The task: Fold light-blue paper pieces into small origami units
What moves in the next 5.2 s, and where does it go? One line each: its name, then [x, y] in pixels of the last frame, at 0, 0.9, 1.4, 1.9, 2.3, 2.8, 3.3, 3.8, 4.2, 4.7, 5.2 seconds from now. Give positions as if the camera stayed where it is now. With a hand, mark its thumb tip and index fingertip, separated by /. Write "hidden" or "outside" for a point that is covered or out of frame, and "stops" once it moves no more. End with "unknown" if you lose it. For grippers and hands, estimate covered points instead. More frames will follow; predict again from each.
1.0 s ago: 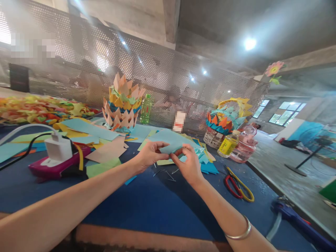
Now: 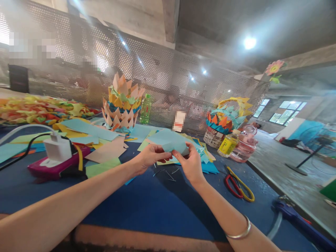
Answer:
left hand: [173, 155]/[172, 157] [169, 150]/[166, 155] [167, 147]/[165, 147] [167, 147]/[164, 147] [170, 151]/[168, 151] [171, 152]/[169, 151] [171, 151]/[169, 150] [170, 149]/[169, 148] [169, 146]/[164, 148] [173, 150]/[166, 153] [170, 149]/[169, 148]
right hand: [174, 151]/[180, 145] [172, 154]/[177, 145] [174, 153]/[176, 141] [174, 153]/[170, 153] [173, 153]/[174, 155] [174, 153]/[176, 156] [173, 153]/[176, 157] [175, 151]/[183, 143] [171, 152]/[170, 154] [166, 157]/[167, 162] [171, 153]/[173, 157]

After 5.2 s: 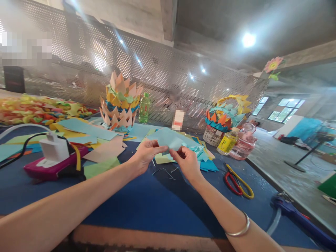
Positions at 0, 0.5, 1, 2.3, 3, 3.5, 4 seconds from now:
light-blue origami paper: [173, 146] [170, 146] [164, 149] [171, 147] [174, 147] [173, 150] [174, 151]
left hand: [169, 147]/[168, 147] [168, 151]/[167, 151] [165, 144]/[161, 146] [171, 154]/[163, 153] [171, 153]/[166, 152] [170, 158]/[171, 151] [171, 147]/[169, 155]
right hand: [170, 151]/[173, 156] [179, 147]/[184, 139] [174, 156]/[167, 145] [173, 151]/[174, 153] [172, 152]/[180, 141] [171, 152]/[172, 150] [173, 150]/[175, 153]

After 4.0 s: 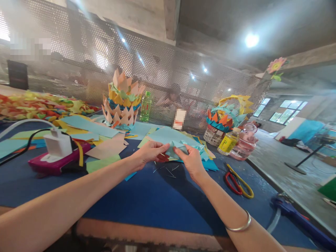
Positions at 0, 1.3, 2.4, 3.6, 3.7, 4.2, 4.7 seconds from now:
light-blue origami paper: [175, 149] [176, 145] [173, 145] [165, 153] [165, 151] [164, 148] [165, 146]
left hand: [173, 146]/[171, 153] [171, 148]/[167, 154] [168, 145]/[162, 152] [170, 147]/[169, 149] [169, 144]/[168, 147] [167, 143]/[166, 145] [166, 145]/[164, 145]
right hand: [174, 148]/[176, 152] [170, 153]/[171, 153] [170, 151]/[171, 155] [171, 153]/[173, 148] [173, 155]/[173, 142] [171, 156]/[164, 150] [170, 156]/[165, 152]

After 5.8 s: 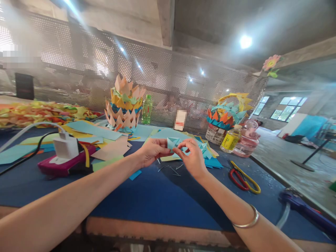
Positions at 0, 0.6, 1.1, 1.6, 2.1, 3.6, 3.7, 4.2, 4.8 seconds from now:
left hand: [174, 152]/[175, 147] [175, 152]/[174, 148] [176, 152]/[174, 149] [175, 153]/[175, 148] [177, 152]/[176, 147] [173, 148]/[168, 152] [172, 148]/[168, 152] [170, 146]/[165, 151] [175, 149]/[169, 152]
right hand: [175, 148]/[178, 150] [177, 147]/[179, 151] [176, 148]/[179, 151] [175, 150]/[181, 142] [175, 150]/[181, 140] [174, 149]/[181, 141] [175, 150]/[180, 141] [174, 150]/[177, 141] [178, 146]/[180, 151]

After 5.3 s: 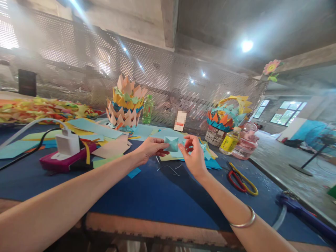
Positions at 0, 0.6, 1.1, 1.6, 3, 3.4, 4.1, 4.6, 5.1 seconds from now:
right hand: [181, 145]/[183, 139] [173, 152]/[174, 151] [176, 149]/[175, 149] [176, 149]/[172, 148] [175, 150]/[171, 150] [175, 151]/[169, 149] [178, 153]/[169, 149] [180, 143]/[187, 133] [175, 147]/[180, 138]

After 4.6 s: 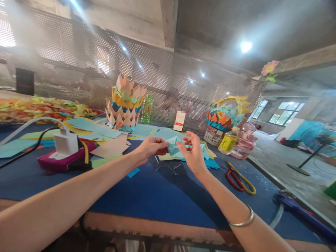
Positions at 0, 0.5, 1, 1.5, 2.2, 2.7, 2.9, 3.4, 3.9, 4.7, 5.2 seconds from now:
left hand: [172, 143]/[168, 147] [172, 144]/[167, 147] [175, 148]/[169, 149] [174, 148]/[169, 150] [174, 150]/[169, 151] [175, 148]/[170, 150] [175, 147]/[170, 150] [173, 148]/[173, 149] [173, 147]/[172, 149] [173, 147]/[171, 149] [171, 145]/[172, 148]
right hand: [179, 143]/[187, 133] [174, 147]/[179, 138] [175, 147]/[181, 137] [174, 149]/[172, 144] [176, 150]/[175, 152] [176, 148]/[176, 150] [176, 148]/[175, 147] [178, 147]/[172, 145] [177, 148]/[171, 147] stops

